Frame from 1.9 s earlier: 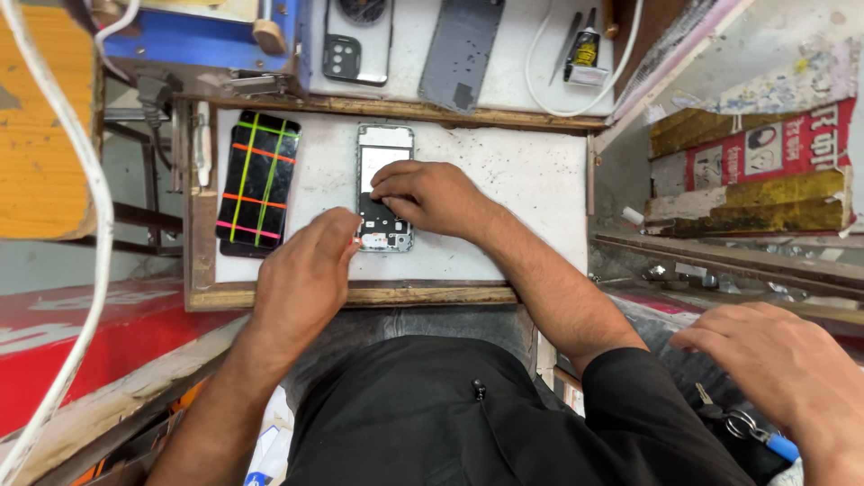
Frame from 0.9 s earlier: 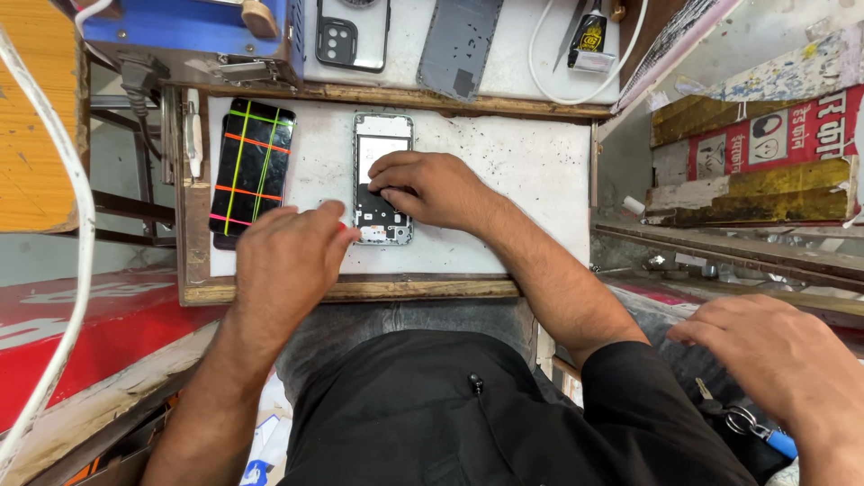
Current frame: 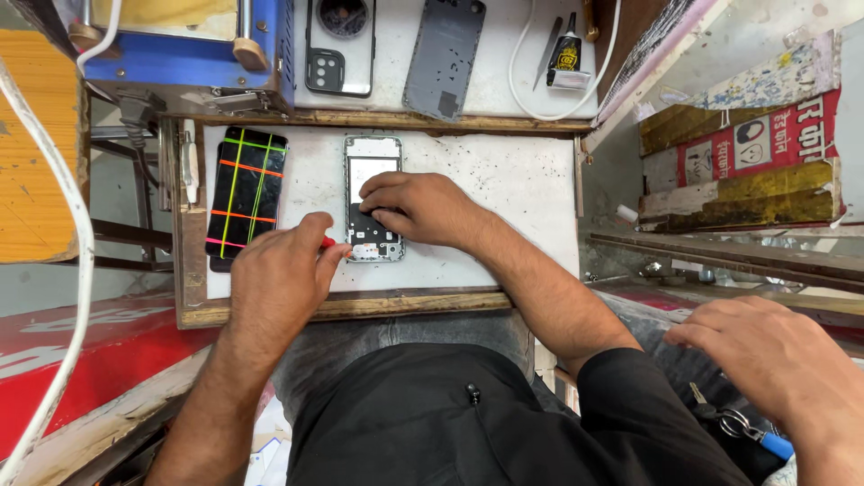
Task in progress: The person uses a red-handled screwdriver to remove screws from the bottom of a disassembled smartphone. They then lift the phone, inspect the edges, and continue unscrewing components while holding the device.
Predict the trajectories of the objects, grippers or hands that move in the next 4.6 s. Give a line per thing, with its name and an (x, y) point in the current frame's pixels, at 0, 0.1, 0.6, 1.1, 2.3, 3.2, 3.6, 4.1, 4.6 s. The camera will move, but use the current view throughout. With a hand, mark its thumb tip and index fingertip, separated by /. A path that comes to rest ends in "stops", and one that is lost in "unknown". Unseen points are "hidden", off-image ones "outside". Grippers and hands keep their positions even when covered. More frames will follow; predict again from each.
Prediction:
red-handled screwdriver: (331, 243) (343, 250) (322, 247) (296, 242) hidden (350, 253) (303, 243) (339, 253) hidden
left hand: (344, 251)/(323, 225) (342, 257)/(345, 230) (341, 248)/(317, 224) (317, 238)/(280, 220) (358, 259)/(355, 238) (353, 258)/(350, 233) (322, 242)/(283, 205) (352, 257)/(340, 228) (353, 258)/(357, 237)
right hand: (381, 219)/(369, 209) (377, 219)/(365, 209) (360, 256)/(357, 242) (366, 233)/(364, 227) (375, 229)/(369, 221) stops

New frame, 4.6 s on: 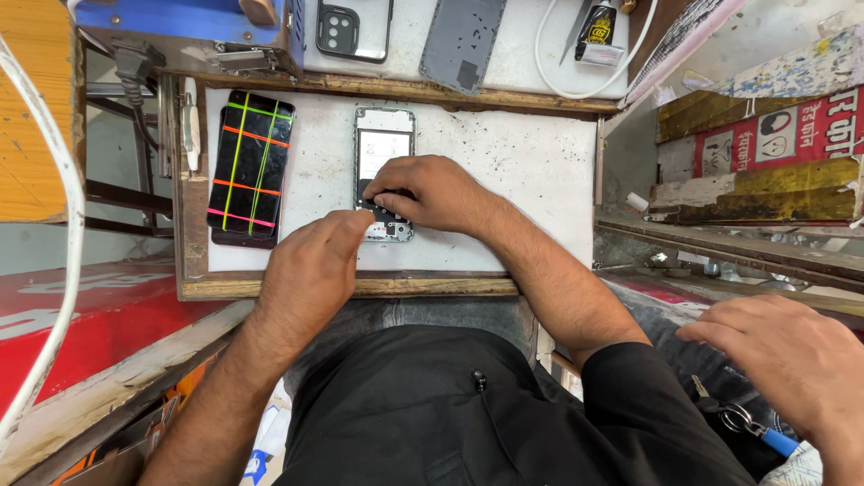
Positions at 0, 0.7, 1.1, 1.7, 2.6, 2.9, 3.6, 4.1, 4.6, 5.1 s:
red-handled screwdriver: hidden hidden (356, 232) (334, 228) (323, 218) (323, 218) (324, 219) (321, 221) (362, 244) (351, 209)
disassembled smartphone with exposed battery: (385, 174) (385, 174) (385, 174) (385, 174) (385, 174) (385, 174) (385, 174) (385, 174) (387, 152) (390, 153)
left hand: (359, 234)/(364, 213) (358, 248)/(375, 233) (369, 234)/(347, 208) (343, 229)/(331, 198) (345, 230)/(347, 212) (346, 229)/(347, 210) (352, 243)/(350, 226) (355, 238)/(346, 221) (360, 234)/(362, 185) (373, 212)/(345, 175)
right hand: (379, 204)/(370, 196) (381, 200)/(371, 194) (384, 205)/(374, 196) (387, 230)/(378, 215) (372, 250)/(363, 238) (374, 250)/(367, 239) (383, 234)/(372, 223) (416, 205)/(427, 197) (441, 218)/(418, 173) (441, 211)/(429, 173)

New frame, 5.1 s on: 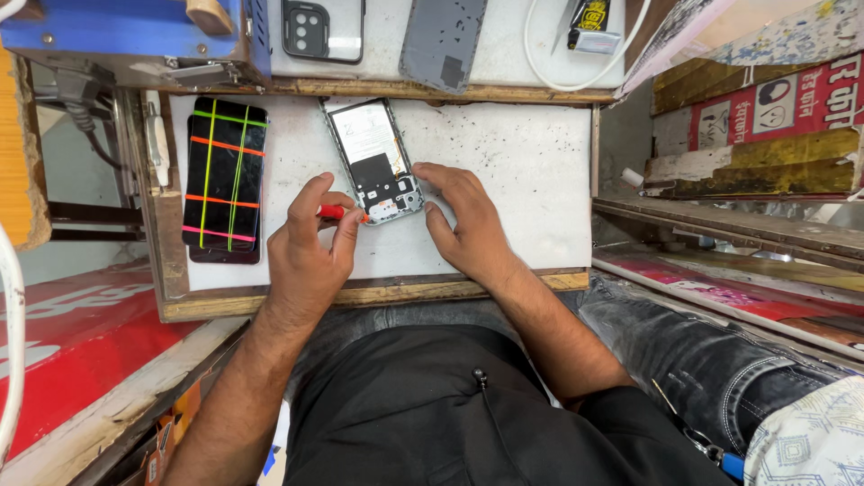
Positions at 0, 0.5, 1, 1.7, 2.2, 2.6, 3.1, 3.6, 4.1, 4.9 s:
red-handled screwdriver: (337, 213) (338, 216) (337, 215) (340, 215) (350, 209) (357, 204) (343, 204) (329, 203) (315, 203) (273, 211)
left hand: (361, 214)/(328, 180) (359, 214)/(327, 184) (360, 214)/(329, 184) (362, 214)/(337, 185) (363, 229)/(376, 210) (379, 205)/(354, 170) (375, 211)/(364, 182) (364, 215)/(380, 188) (342, 202)/(298, 172) (299, 205)/(246, 181)
right hand: (431, 207)/(417, 169) (427, 208)/(412, 172) (426, 205)/(411, 170) (424, 205)/(409, 170) (424, 206)/(408, 171) (422, 206)/(405, 186) (392, 226)/(382, 205) (391, 219)/(385, 201) (384, 217)/(374, 206) (366, 206)/(365, 196)

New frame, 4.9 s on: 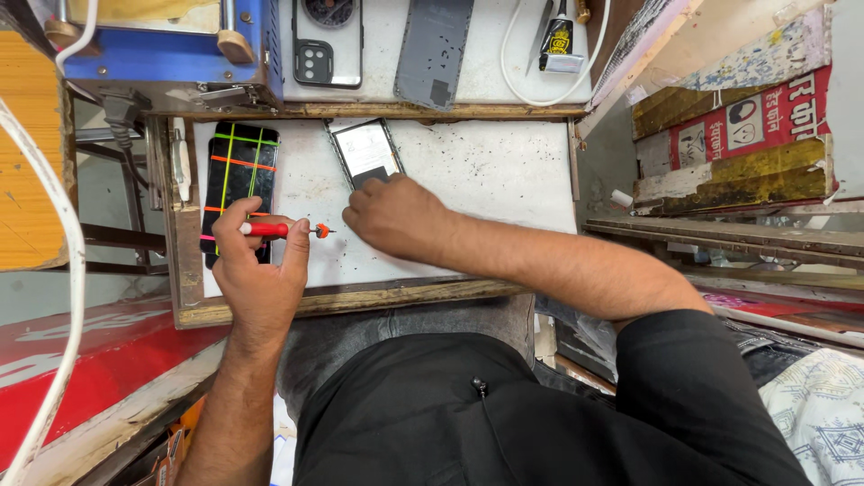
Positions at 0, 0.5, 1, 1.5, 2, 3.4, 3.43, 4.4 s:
red-handled screwdriver: (281, 229) (340, 221) (358, 214) hidden hidden (361, 198) (360, 198) hidden
left hand: (305, 224)/(257, 201) (362, 219)/(327, 191) (377, 216)/(354, 187) (385, 223)/(399, 197) (389, 218)/(389, 183) (377, 199)/(360, 173) (376, 198)/(358, 172) (402, 221)/(396, 195)
right hand: (367, 226)/(366, 217) (437, 43)/(452, 42) (447, 112)/(441, 108) (401, 203)/(395, 186) (402, 209)/(389, 196) (393, 218)/(388, 205) (393, 216)/(389, 204) (448, 134)/(452, 130)

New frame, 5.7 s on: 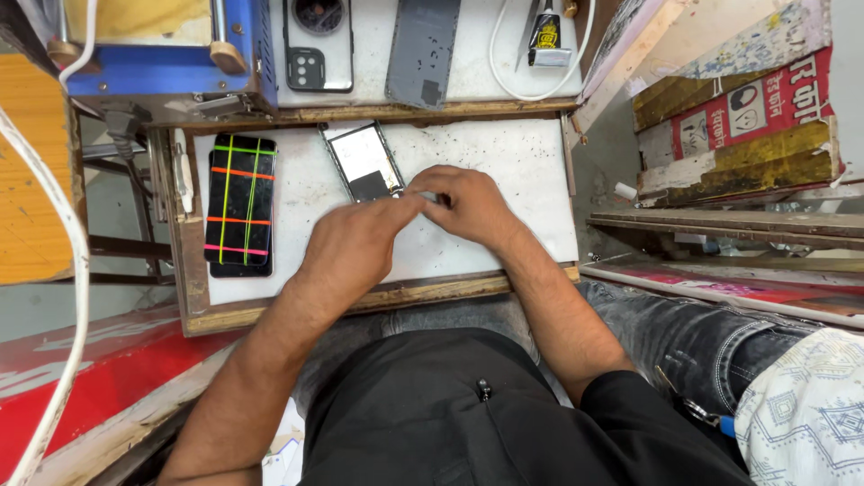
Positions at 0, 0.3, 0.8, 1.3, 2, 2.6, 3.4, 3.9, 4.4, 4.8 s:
red-handled screwdriver: hidden hidden hidden hidden hidden (372, 208) (385, 196) hidden hidden hidden
left hand: (394, 220)/(419, 197) (395, 218)/(405, 187) (396, 220)/(415, 193) (400, 224)/(412, 199) (402, 211)/(386, 203) (386, 212)/(373, 184) (397, 198)/(383, 171) (408, 208)/(424, 184) (427, 194)/(418, 179) (417, 191)/(427, 171)
right hand: (417, 206)/(410, 191) (415, 206)/(411, 190) (417, 203)/(413, 192) (415, 218)/(403, 201) (411, 221)/(401, 204) (408, 223)/(399, 209) (442, 161)/(437, 155) (443, 163)/(439, 156) (449, 127)/(452, 124) (436, 52)/(433, 41)

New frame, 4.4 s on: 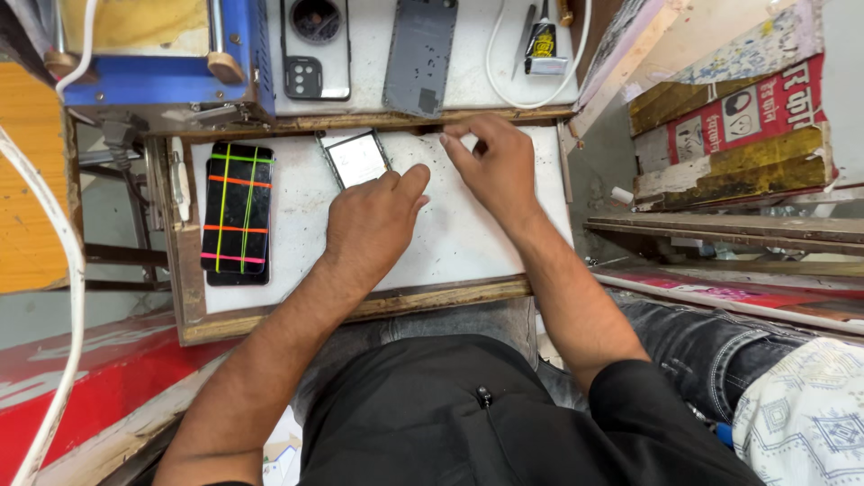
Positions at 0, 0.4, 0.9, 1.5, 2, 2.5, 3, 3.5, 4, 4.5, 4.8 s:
left hand: (425, 200)/(416, 186) (415, 197)/(425, 177) (423, 199)/(430, 169) (386, 190)/(367, 159) (387, 194)/(366, 166) (389, 194)/(367, 169) (394, 198)/(373, 169) (398, 201)/(380, 171) (418, 204)/(411, 174) stops
right hand: (446, 134)/(450, 130) (433, 60)/(430, 48) (427, 190)/(423, 179) (412, 209)/(401, 191) (412, 209)/(403, 191) (413, 208)/(409, 197) (417, 200)/(409, 187) (413, 200)/(405, 191) (409, 206)/(405, 189) (413, 198)/(410, 187) (414, 199)/(407, 180)

